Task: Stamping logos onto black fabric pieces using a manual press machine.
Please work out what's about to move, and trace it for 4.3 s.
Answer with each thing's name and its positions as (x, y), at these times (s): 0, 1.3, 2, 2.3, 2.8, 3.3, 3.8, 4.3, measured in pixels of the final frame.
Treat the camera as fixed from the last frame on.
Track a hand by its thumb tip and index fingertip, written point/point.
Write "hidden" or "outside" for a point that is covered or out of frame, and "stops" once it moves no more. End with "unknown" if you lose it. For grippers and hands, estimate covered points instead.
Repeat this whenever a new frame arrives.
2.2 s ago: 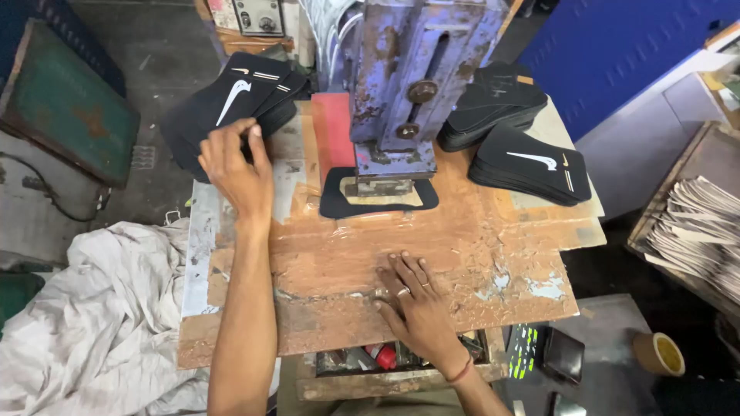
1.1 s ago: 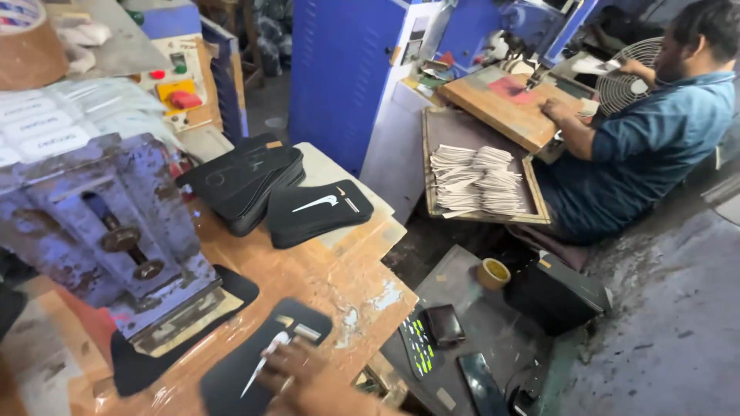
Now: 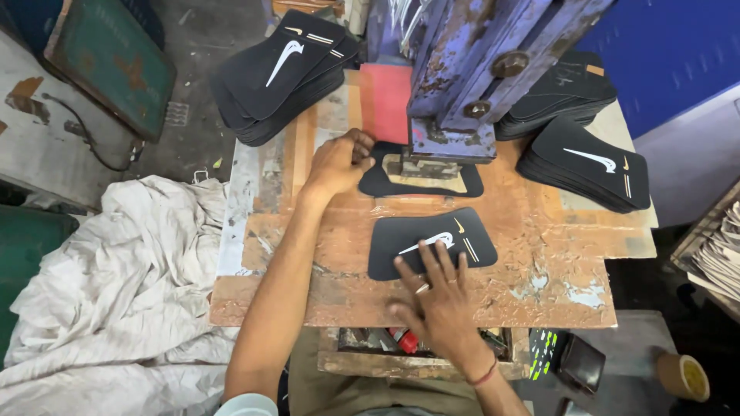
black fabric piece with white logo: (421, 176) (313, 65) (281, 47) (282, 59) stops
black fabric piece with white logo: (430, 243) (420, 175) (420, 175) (420, 175) (420, 175) (420, 175) (388, 122) (324, 68)
black fabric piece with white logo: (591, 159) (591, 159) (590, 161) (513, 216) (433, 242) (432, 241) (427, 202) (423, 172)
left hand: (370, 161)/(368, 145) (249, 83)/(244, 72) (223, 78)/(210, 54) (234, 77)/(200, 44) (351, 118)/(347, 113) (369, 163)/(369, 146) (351, 110)/(353, 103) (253, 80)/(249, 69)
right hand: (394, 300)/(403, 257) (397, 293)/(402, 253) (541, 194)/(588, 155) (537, 236)/(533, 225) (415, 276)/(425, 248) (410, 280)/(422, 243) (380, 266)/(389, 212) (375, 232)/(386, 188)

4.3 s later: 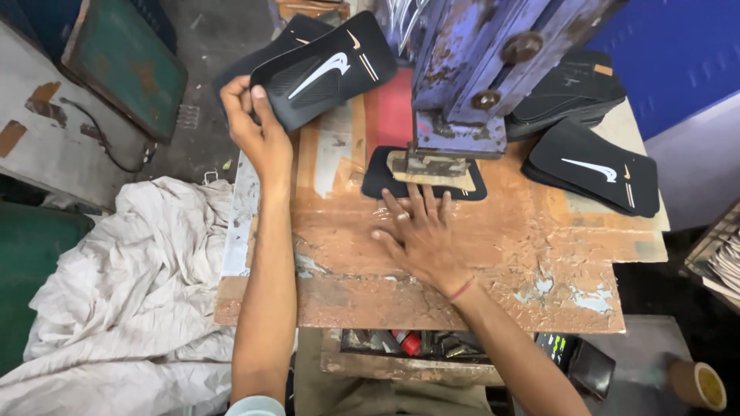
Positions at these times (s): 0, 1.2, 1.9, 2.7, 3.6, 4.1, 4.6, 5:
black fabric piece with white logo: (324, 74) (271, 51) stops
black fabric piece with white logo: (424, 176) (423, 180) (423, 180) (423, 180) (386, 128) (327, 81) (317, 70) (309, 70)
black fabric piece with white logo: (593, 168) (592, 169) (440, 249) (443, 251) (432, 219) (423, 174) stops
left hand: (255, 87)/(251, 76) (216, 55)/(197, 32) (333, 108)/(327, 108) (358, 125)/(353, 124) (349, 117)/(349, 111) (262, 88)/(260, 79) (249, 86)/(243, 76) (240, 89)/(229, 77)
right hand: (376, 235)/(387, 192) (558, 195)/(597, 159) (421, 281)/(435, 247) (426, 283)/(439, 251) (382, 296)/(394, 240) (367, 237)/(380, 191) (403, 289)/(412, 248) (408, 290)/(415, 252)

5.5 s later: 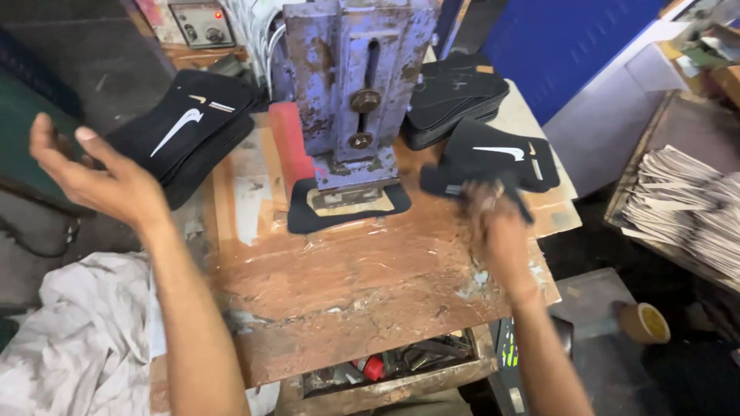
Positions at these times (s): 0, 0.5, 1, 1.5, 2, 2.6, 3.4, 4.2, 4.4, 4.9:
black fabric piece with white logo: (348, 202) (348, 202) (348, 202) (351, 193) (214, 139) (199, 133) (186, 124) (138, 145) stops
black fabric piece with white logo: (474, 191) (374, 263) (374, 262) (372, 266) (348, 196) stops
black fabric piece with white logo: (502, 151) (502, 151) (502, 151) (502, 151) (502, 151) (502, 151) (497, 155) (382, 257) stops
left hand: (72, 130)/(44, 118) (239, 158)/(232, 157) (294, 195)/(289, 186) (299, 186)/(295, 175) (163, 149)/(159, 141) (146, 150)/(141, 141) (116, 148)/(105, 145) (239, 158)/(236, 156) (268, 167)/(272, 172) (301, 192)/(295, 181)
right hand: (474, 209)/(468, 188) (359, 300)/(363, 266) (360, 300)/(364, 266) (333, 348)/(336, 288) (308, 268)/(310, 219) (344, 322)/(342, 280) (482, 184)/(505, 141) (371, 294)/(376, 263) (371, 293)/(376, 262) (351, 316)/(357, 269)

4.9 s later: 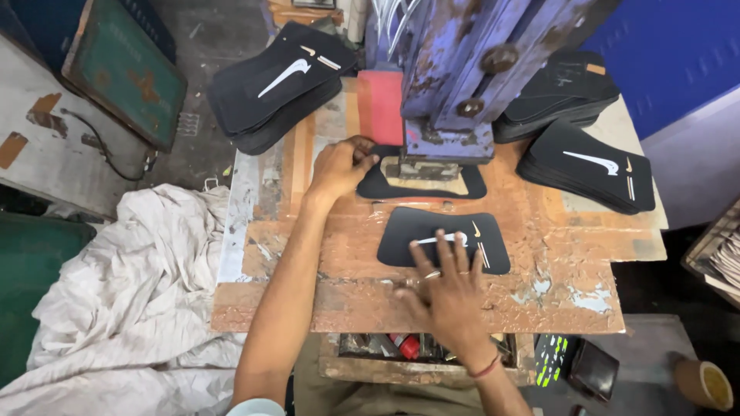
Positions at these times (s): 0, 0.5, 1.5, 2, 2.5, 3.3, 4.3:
black fabric piece with white logo: (421, 174) (343, 93) (320, 84) (276, 73) stops
black fabric piece with white logo: (443, 239) (424, 169) (420, 177) (420, 177) (420, 177) (421, 179) (332, 86)
black fabric piece with white logo: (591, 161) (591, 161) (591, 161) (602, 158) (443, 250) (434, 245) (421, 174)
left hand: (374, 158)/(370, 146) (308, 103)/(310, 94) (256, 95)/(251, 81) (203, 51)/(191, 37) (311, 97)/(306, 98) (372, 166)/(369, 150) (268, 93)/(267, 84)
right hand: (401, 288)/(417, 245) (375, 230)/(384, 180) (401, 291)/(407, 255) (551, 190)/(603, 151) (418, 286)/(431, 253) (407, 280)/(417, 243) (370, 237)/(380, 194)

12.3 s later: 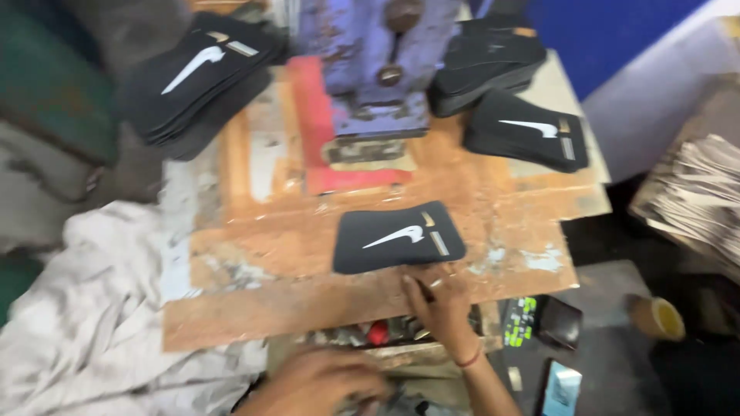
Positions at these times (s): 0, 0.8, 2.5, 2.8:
black fabric piece with white logo: (398, 237) (372, 167) stops
left hand: (376, 410)/(383, 396) (315, 168)/(314, 153) (240, 119)/(243, 115) (245, 115)/(249, 115)
right hand: (407, 279)/(406, 271) (335, 233)/(337, 184) (445, 224)/(460, 184) (512, 174)/(514, 149)

